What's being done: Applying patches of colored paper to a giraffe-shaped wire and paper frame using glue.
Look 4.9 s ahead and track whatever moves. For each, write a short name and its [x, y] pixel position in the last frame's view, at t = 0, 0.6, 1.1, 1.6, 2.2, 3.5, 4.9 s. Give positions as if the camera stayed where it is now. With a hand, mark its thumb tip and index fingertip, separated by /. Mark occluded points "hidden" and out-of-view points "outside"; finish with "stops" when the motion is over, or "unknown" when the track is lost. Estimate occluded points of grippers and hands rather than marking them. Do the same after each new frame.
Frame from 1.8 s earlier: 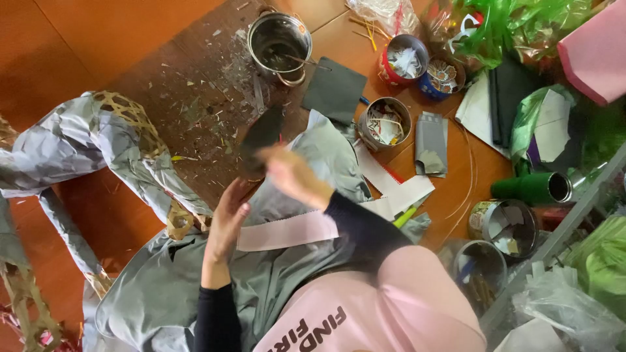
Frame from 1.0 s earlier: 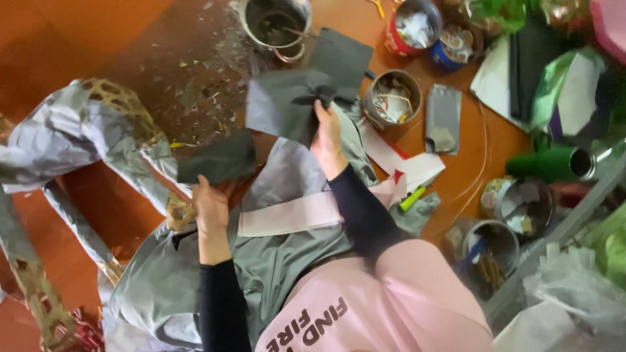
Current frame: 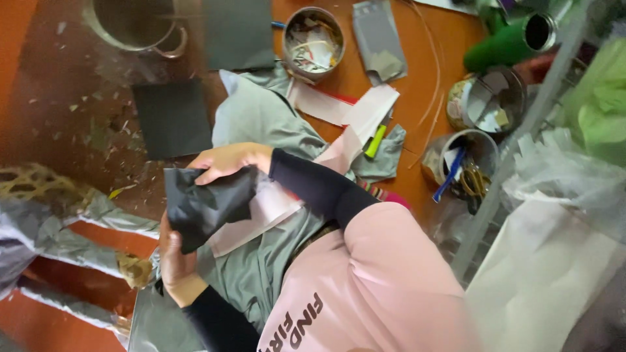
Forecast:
paper-covered giraffe frame: [24, 230] [24, 230] [24, 230] [24, 230] [24, 230] [13, 227] [39, 244]
single black paper sheet: [205, 203] [180, 218] [167, 225] [172, 225] [164, 227] [152, 254] [175, 242]
left hand: [170, 233]/[174, 203] [170, 246]/[166, 236] [159, 256]/[161, 239] [164, 257]/[162, 239] [157, 262]/[159, 243] [169, 248]/[160, 241] [157, 247]/[144, 252]
right hand: [197, 189]/[187, 188] [189, 188]/[189, 187] [178, 196]/[175, 192] [186, 195]/[185, 194] [188, 176]/[184, 175] [139, 250]/[132, 240] [159, 235]/[164, 226]

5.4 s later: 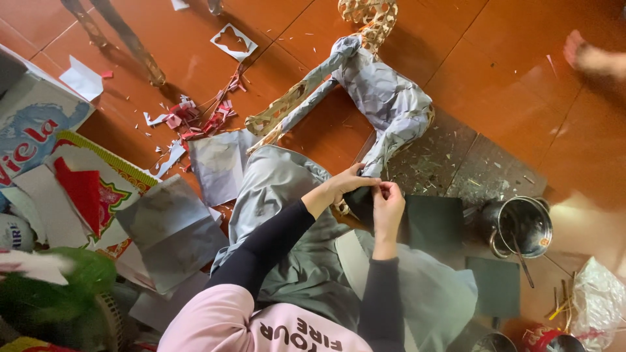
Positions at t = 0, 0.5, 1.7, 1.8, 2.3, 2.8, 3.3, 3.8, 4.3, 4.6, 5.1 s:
paper-covered giraffe frame: [383, 93] [396, 86] [418, 92] [418, 92] [414, 92] [414, 94] [414, 94] [416, 96] [414, 86] [414, 88] [410, 90]
single black paper sheet: [362, 200] [379, 208] [383, 200] [384, 201] [383, 200] [379, 202] [364, 196] [375, 193] [377, 195] [373, 197] [369, 202]
red paper strip with white back: [353, 262] [353, 262] [353, 262] [353, 262] [353, 262] [353, 262] [353, 262] [353, 262] [448, 323] [439, 317] [544, 279]
left hand: [379, 180]/[368, 165] [391, 187]/[375, 166] [385, 178]/[388, 176] [385, 179]/[388, 176] [385, 182]/[388, 177] [385, 177]/[389, 175] [382, 185]/[386, 178] [390, 186]/[394, 175] [394, 188]/[396, 177] [391, 188]/[391, 181] [391, 192]/[389, 184]
right hand: [375, 182]/[376, 185] [378, 230]/[395, 211] [388, 197]/[385, 200] [392, 197]/[388, 202] [391, 203]/[407, 187] [391, 189]/[422, 172] [393, 195]/[417, 170] [386, 278]/[407, 254] [363, 268]/[382, 243] [368, 265]/[382, 245] [486, 249]/[482, 258]

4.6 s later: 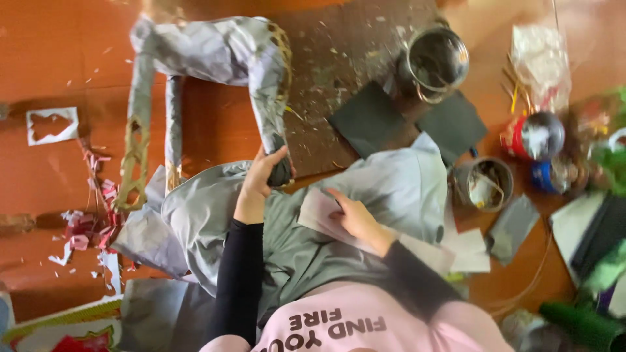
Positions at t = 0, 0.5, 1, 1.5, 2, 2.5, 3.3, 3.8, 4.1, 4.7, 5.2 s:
paper-covered giraffe frame: [215, 51] [213, 57] [215, 47] [206, 67] [215, 69] [213, 74] [265, 80] [265, 80] [265, 80] [262, 73] [249, 70]
single black paper sheet: [279, 168] [278, 175] [279, 173] [279, 183] [287, 166] [289, 165] [292, 165] [292, 165] [292, 165] hidden hidden
red paper strip with white back: [372, 233] [391, 150] [428, 55] [417, 103] [282, 148] [333, 153] [327, 124] [346, 132] [352, 129] [351, 126] [348, 116]
left hand: [284, 147]/[281, 140] [284, 151]/[281, 145] [282, 150]/[283, 144] [282, 159]/[276, 146] [268, 139]/[288, 139] [238, 152]/[268, 157] [266, 151]/[273, 152] [268, 145]/[277, 146] [276, 150]/[267, 140] [301, 149]/[277, 136] [296, 153]/[282, 142]
right hand: [332, 216]/[327, 190] [388, 123]/[393, 131] [434, 47]/[441, 47] [408, 64]/[409, 68] [293, 157]/[280, 139] [278, 172]/[261, 162] [307, 146]/[306, 140] [309, 144]/[308, 137] [307, 147]/[308, 139] [306, 149]/[304, 143] [288, 139]/[288, 141]

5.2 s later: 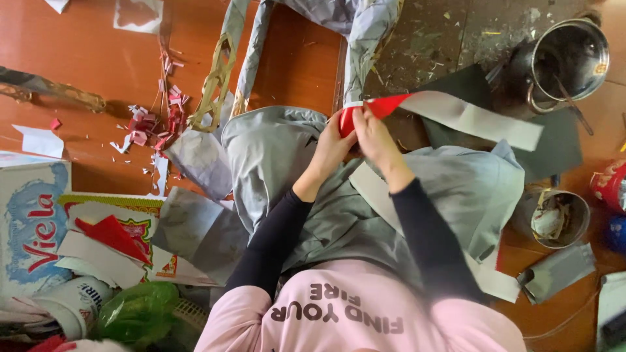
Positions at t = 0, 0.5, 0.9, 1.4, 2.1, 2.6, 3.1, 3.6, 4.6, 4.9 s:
paper-covered giraffe frame: [342, 15] [336, 12] [308, 3] [292, 8] [291, 10] [299, 8] [334, 28] [344, 31] [331, 22] [328, 21]
single black paper sheet: hidden [352, 143] [341, 149] [329, 144] hidden hidden hidden hidden hidden hidden
red paper strip with white back: [430, 106] [398, 112] [361, 120] [338, 127] [383, 73] [383, 119] [388, 116] [383, 116] [371, 88] [367, 83]
left hand: [359, 126]/[347, 109] [343, 116]/[333, 97] [303, 109]/[264, 87] [310, 126]/[302, 126] [385, 107]/[390, 61] [347, 116]/[328, 103] [341, 113]/[326, 95] [349, 123]/[319, 92] [346, 97]/[326, 77] [343, 99]/[324, 79]
right hand: [357, 109]/[354, 109] [340, 94]/[338, 105] [333, 106]/[324, 107] [322, 101]/[314, 107] [352, 102]/[356, 89] [355, 108]/[348, 102] [331, 97]/[330, 104] [336, 81]/[325, 81] [358, 92]/[353, 95] [345, 89]/[340, 87]

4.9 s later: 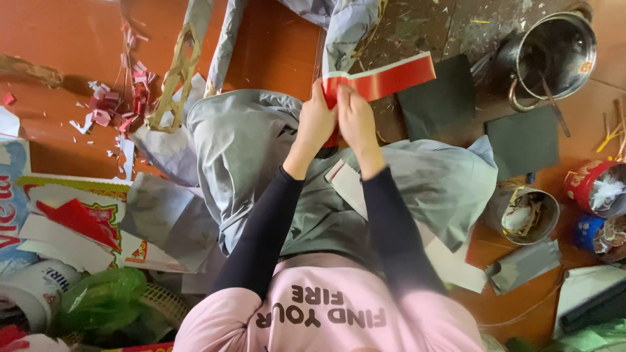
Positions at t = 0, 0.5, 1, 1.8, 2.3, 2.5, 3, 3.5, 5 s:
paper-covered giraffe frame: [328, 15] [311, 1] outside outside outside outside outside outside [267, 2]
single black paper sheet: hidden [326, 159] [338, 158] [329, 158] [338, 165] [343, 163] [345, 160] [341, 162] [314, 169]
red paper strip with white back: [367, 85] [331, 111] [398, 67] [353, 79] [351, 96] [358, 80] [377, 56] [355, 78] [314, 97]
left hand: [340, 99]/[321, 77] [315, 77]/[268, 51] [382, 83]/[368, 25] [349, 91]/[318, 54] [353, 98]/[319, 48] [348, 93]/[357, 58] [342, 96]/[358, 62] [344, 98]/[315, 58] [341, 117]/[324, 98]
right hand: [344, 91]/[338, 88] [333, 71]/[320, 56] [367, 80]/[362, 81] [358, 85]/[358, 74] [359, 36]/[333, 33] [361, 47]/[332, 42] [382, 44]/[379, 34] [371, 43]/[385, 35] [364, 21]/[381, 9]

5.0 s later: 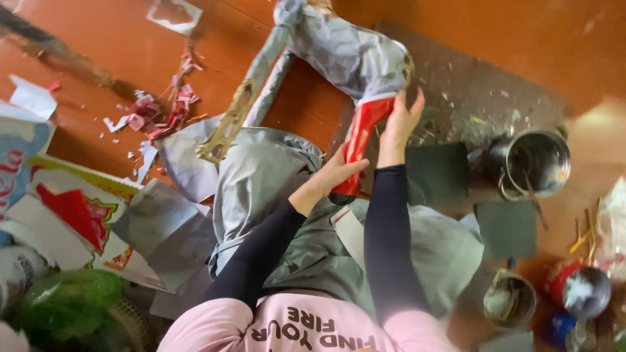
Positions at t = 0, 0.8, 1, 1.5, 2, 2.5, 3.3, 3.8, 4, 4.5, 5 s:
paper-covered giraffe frame: [344, 57] [325, 42] [344, 30] [356, 44] [372, 38] [365, 41] stops
single black paper sheet: [340, 198] [352, 145] [396, 123] [421, 150] [425, 146] [437, 144] [443, 147] stops
stack of black paper squares: [437, 172] [437, 172] [434, 171] [428, 167] [428, 166] [447, 172] [361, 163] [374, 166] [372, 169] [365, 170] [385, 177]
red paper strip with white back: [360, 137] [360, 104] [396, 83] [416, 106] [422, 100] [430, 98] stops
left hand: [367, 160]/[353, 141] [235, 88]/[221, 73] [276, 73]/[279, 65] [295, 118]/[297, 108] [300, 152]/[296, 148] [315, 145]/[310, 151] [349, 165]/[348, 164] [350, 174]/[356, 172] [351, 176]/[353, 177] [334, 164]/[344, 161] [342, 162]/[340, 158]
right hand: [403, 90]/[417, 84] [356, 137]/[363, 118] [393, 121]/[402, 106] [403, 186]/[425, 173] [416, 183]/[419, 182] [439, 185]/[445, 186] outside [390, 183]/[389, 177] [387, 184]/[384, 178] [379, 186]/[377, 181] [381, 183]/[394, 174]

